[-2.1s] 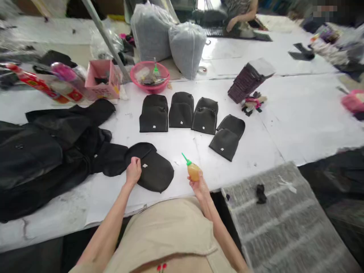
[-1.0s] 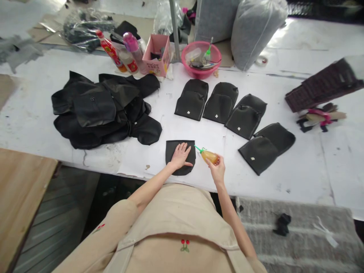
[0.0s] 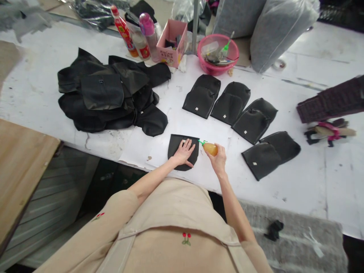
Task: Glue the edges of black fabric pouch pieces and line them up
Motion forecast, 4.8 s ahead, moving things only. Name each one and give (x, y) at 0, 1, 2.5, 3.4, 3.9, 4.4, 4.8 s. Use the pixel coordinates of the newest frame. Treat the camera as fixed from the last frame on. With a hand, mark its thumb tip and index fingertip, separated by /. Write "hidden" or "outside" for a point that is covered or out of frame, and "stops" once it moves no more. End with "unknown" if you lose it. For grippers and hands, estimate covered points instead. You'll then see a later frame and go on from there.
amber glue bottle with green nozzle: (210, 149) (211, 151) (211, 158) (209, 164) (206, 168) stops
black fabric pouch piece: (184, 152) (183, 151) (184, 148) (186, 145) (186, 144) stops
left hand: (192, 167)/(194, 145) (189, 167)/(194, 146) (188, 164)/(187, 166) (190, 162)/(189, 162) (188, 162)/(189, 161) (188, 158)/(190, 156) (186, 157)/(189, 156)
right hand: (207, 149)/(213, 144) (207, 150)/(213, 146) (207, 157)/(213, 153) (206, 164)/(212, 159) (203, 169)/(209, 164) stops

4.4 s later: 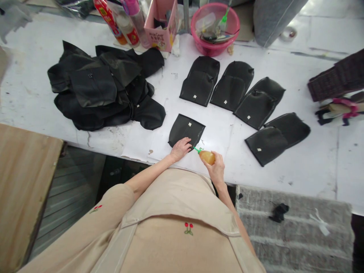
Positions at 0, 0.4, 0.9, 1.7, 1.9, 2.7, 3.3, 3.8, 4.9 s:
amber glue bottle with green nozzle: (207, 157) (206, 159) (206, 159) (203, 162) (202, 160) (203, 161) (208, 163) (214, 163) (208, 162)
left hand: (189, 149)/(191, 147) (187, 148)/(190, 147) (189, 149)/(190, 148) (188, 148)/(191, 147) (188, 148)/(191, 147) (187, 147)/(191, 147) (188, 147)/(192, 146) (193, 146)/(196, 142) (194, 146)/(196, 141)
right hand: (204, 157)/(210, 152) (203, 159)/(209, 154) (203, 159)/(209, 154) (200, 163)/(206, 157) (199, 162)/(205, 156) (200, 163)/(207, 156) (205, 163)/(212, 159) (210, 165)/(219, 161) (204, 164)/(212, 158)

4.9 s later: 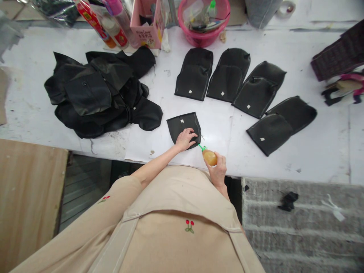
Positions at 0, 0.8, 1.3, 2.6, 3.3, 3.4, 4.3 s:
amber glue bottle with green nozzle: (209, 157) (208, 158) (206, 158) (196, 161) (194, 161) (197, 160) (207, 157)
left hand: (195, 142)/(197, 137) (196, 141)/(197, 136) (190, 145)/(195, 137) (185, 145)/(186, 140) (185, 145)/(186, 140) (185, 145)/(187, 140) (189, 143)/(190, 136)
right hand: (206, 160)/(214, 152) (204, 159)/(211, 153) (203, 159)/(210, 153) (194, 162)/(199, 156) (192, 164)/(198, 156) (194, 162)/(201, 155) (202, 158)/(211, 153)

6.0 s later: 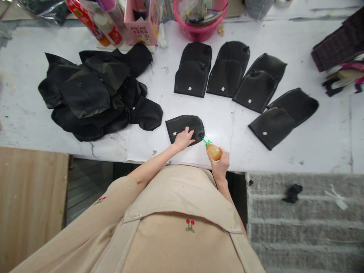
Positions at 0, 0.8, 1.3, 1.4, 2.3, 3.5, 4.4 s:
amber glue bottle with green nozzle: (214, 152) (210, 155) (205, 157) (204, 157) (194, 159) (197, 159) (269, 192)
black fabric pouch piece: (185, 130) (185, 130) (185, 130) (186, 130) (185, 130) (189, 134) (260, 138)
left hand: (194, 141)/(193, 133) (193, 140)/(193, 132) (193, 140)/(193, 132) (193, 140)/(193, 132) (186, 136)/(188, 134) (174, 138)/(170, 139) (244, 134)/(246, 129)
right hand: (210, 153)/(218, 147) (207, 156)/(215, 150) (201, 159)/(209, 152) (201, 159)/(208, 152) (191, 160)/(197, 154) (198, 158)/(197, 155) (278, 198)/(271, 188)

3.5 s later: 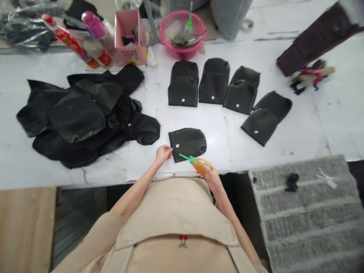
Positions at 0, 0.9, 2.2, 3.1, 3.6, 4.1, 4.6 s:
amber glue bottle with green nozzle: (201, 166) (272, 185) (256, 154) (229, 154) (226, 152) (229, 151) (226, 153)
black fabric pouch piece: (188, 143) (256, 137) (320, 135) stops
black fabric pouch piece: (74, 118) (74, 118) (74, 118) (72, 119) (106, 127) (192, 150) (192, 148)
left hand: (173, 149)/(170, 151) (241, 136)/(241, 131) (162, 143)/(159, 136) (112, 132)/(109, 126) (104, 128)/(108, 128) (181, 163)/(178, 163) (184, 161)/(183, 161)
right hand: (202, 165)/(200, 162) (281, 189)/(272, 181) (261, 153)/(256, 147) (234, 153)/(229, 148) (231, 151)/(226, 147) (233, 149)/(226, 146) (232, 152)/(227, 150)

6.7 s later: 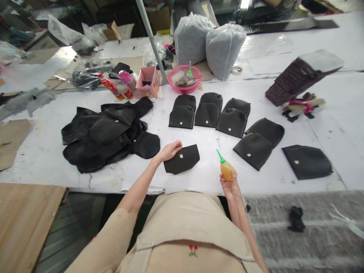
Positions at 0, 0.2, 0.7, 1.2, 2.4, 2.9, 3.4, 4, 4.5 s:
amber glue bottle with green nozzle: (227, 171) (222, 168) (211, 164) (209, 155) (206, 153) (206, 158) (207, 164) (207, 170) (206, 175)
left hand: (180, 148)/(181, 150) (180, 146)/(182, 145) (188, 166)/(187, 160) (189, 167)/(188, 155) stops
right hand: (232, 170)/(228, 169) (226, 168)/(223, 167) (212, 163)/(214, 163) (204, 156)/(212, 151) (202, 153)/(208, 148) (202, 158)/(208, 153) (203, 165)/(209, 160) (204, 171)/(210, 165) (202, 176)/(209, 170)

